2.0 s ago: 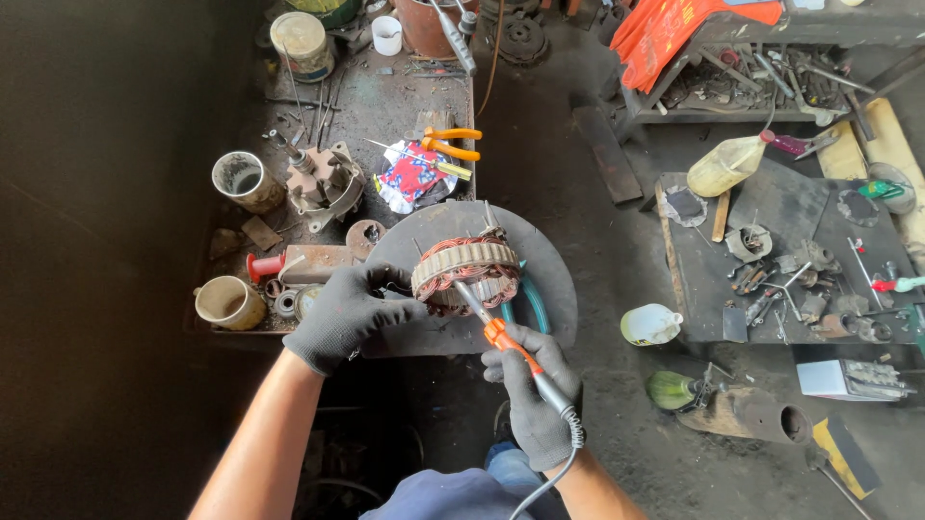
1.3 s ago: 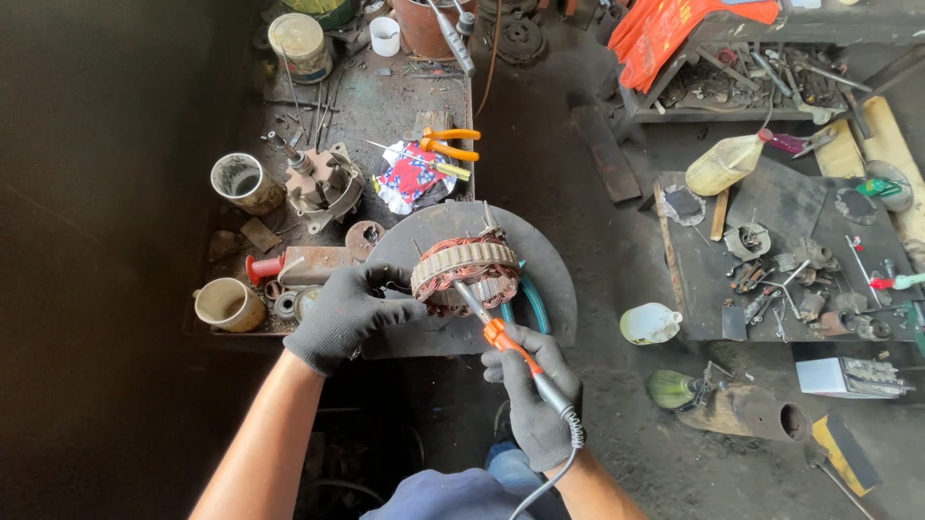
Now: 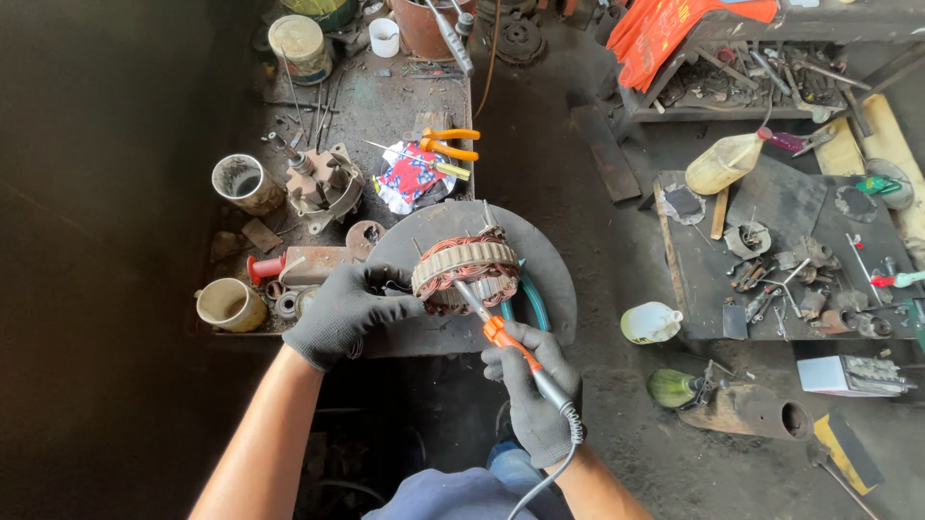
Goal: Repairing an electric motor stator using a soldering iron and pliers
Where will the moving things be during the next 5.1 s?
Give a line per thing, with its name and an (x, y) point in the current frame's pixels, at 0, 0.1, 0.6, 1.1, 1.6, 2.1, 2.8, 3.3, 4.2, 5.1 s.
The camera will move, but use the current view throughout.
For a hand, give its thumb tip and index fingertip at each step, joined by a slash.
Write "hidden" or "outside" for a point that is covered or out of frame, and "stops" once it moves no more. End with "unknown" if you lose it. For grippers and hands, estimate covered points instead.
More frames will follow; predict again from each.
right hand: (512, 347)/(501, 329) (512, 348)/(502, 330) (513, 348)/(502, 330) (511, 347)/(501, 331) (511, 347)/(500, 329) (511, 348)/(501, 330) (512, 353)/(502, 330) (510, 360)/(502, 334) (499, 362)/(490, 343) (504, 354)/(502, 331)

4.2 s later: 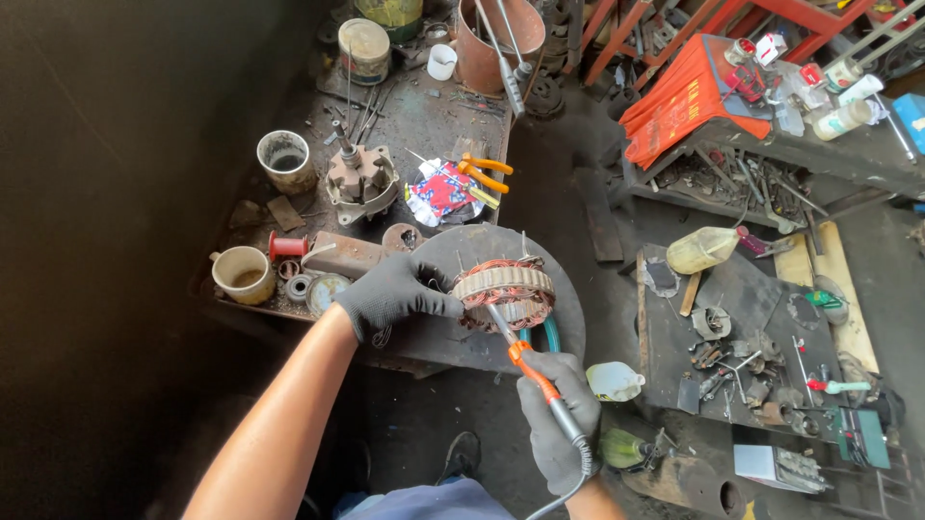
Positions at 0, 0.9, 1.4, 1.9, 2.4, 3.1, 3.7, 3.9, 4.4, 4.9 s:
orange-handled soldering iron: (528, 364) (532, 363) (534, 365) (534, 367) (540, 366) (542, 366) (552, 371) (550, 371) (634, 508) (544, 268)
left hand: (464, 311)/(455, 309) (463, 311)/(462, 304) (461, 312)/(444, 311) (472, 358)/(466, 330) (481, 338)/(499, 294) (500, 292)/(491, 285) (500, 288)/(508, 271) (493, 290)/(495, 283) (497, 286)/(489, 279) (471, 275)/(477, 268)
right hand: (526, 379)/(522, 360) (530, 373)/(529, 352) (528, 373)/(530, 351) (526, 373)/(527, 353) (532, 374)/(533, 351) (534, 373)/(535, 353) (540, 381)/(543, 359) (542, 382)/(542, 360) (588, 466)/(594, 454) (497, 287)/(508, 261)

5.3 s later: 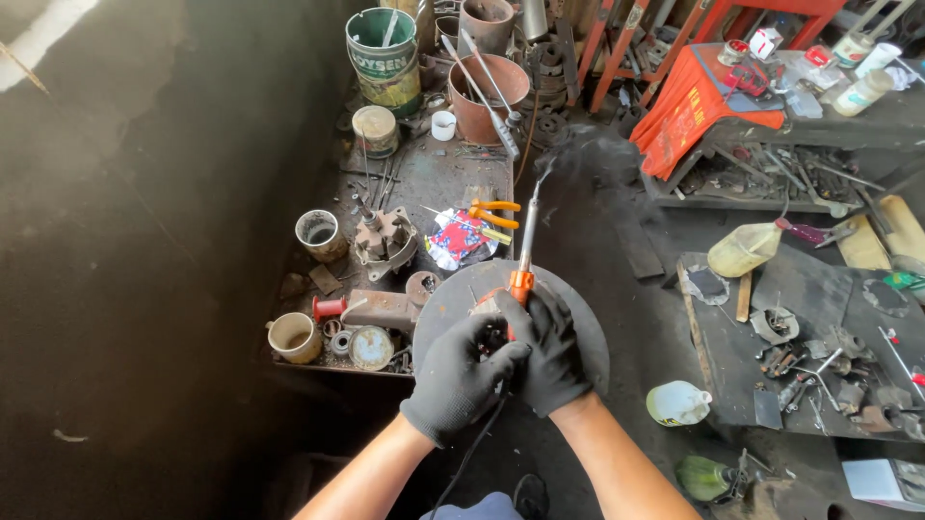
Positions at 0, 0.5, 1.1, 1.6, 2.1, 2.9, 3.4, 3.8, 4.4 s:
orange-handled soldering iron: (519, 293) (502, 282) (280, 321) (284, 325) (283, 325) (299, 324) stops
copper-wound motor stator: (496, 322) (490, 310) (488, 320) (486, 321) (499, 322) (509, 323) stops
left hand: (521, 345)/(511, 334) (501, 329)/(502, 320) (278, 353)/(271, 352) (281, 352)/(273, 354) (291, 348)/(269, 350) (462, 342)/(459, 299) (483, 375)/(466, 303) (487, 343)/(476, 294) (479, 343)/(475, 303)
right hand: (502, 328)/(502, 295) (497, 335)/(515, 289) (507, 325)/(490, 285) (505, 327)/(487, 286) (507, 317)/(496, 289) (522, 326)/(510, 286) (534, 323)/(540, 259) (539, 337)/(538, 268) (553, 371)/(561, 310)

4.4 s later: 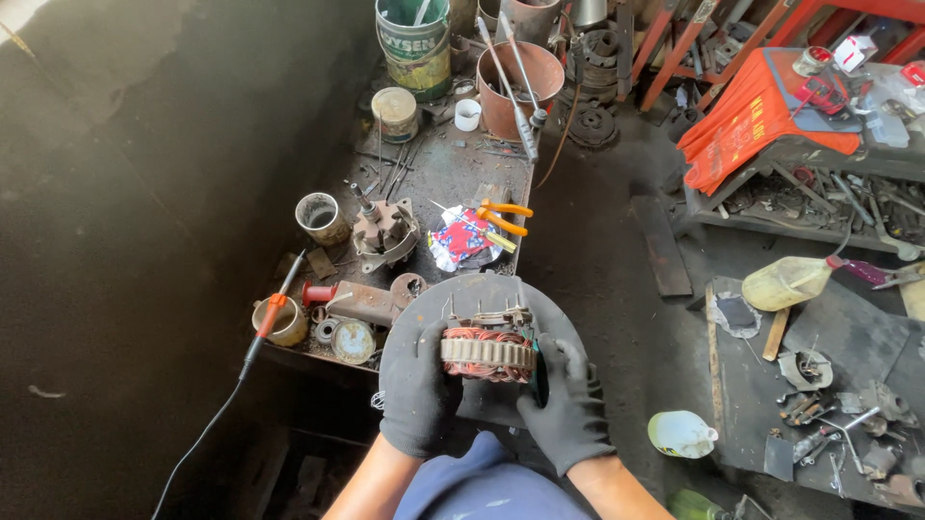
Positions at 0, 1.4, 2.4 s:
copper-wound motor stator: (488, 350) (484, 373) (482, 359)
bundle of silver solder wire: (379, 400) (396, 396) (402, 399)
left hand: (445, 362)/(445, 321) (520, 417)/(426, 359) (507, 404)/(430, 347)
right hand: (527, 399)/(545, 337) (535, 319)/(494, 312) (523, 305)/(495, 298)

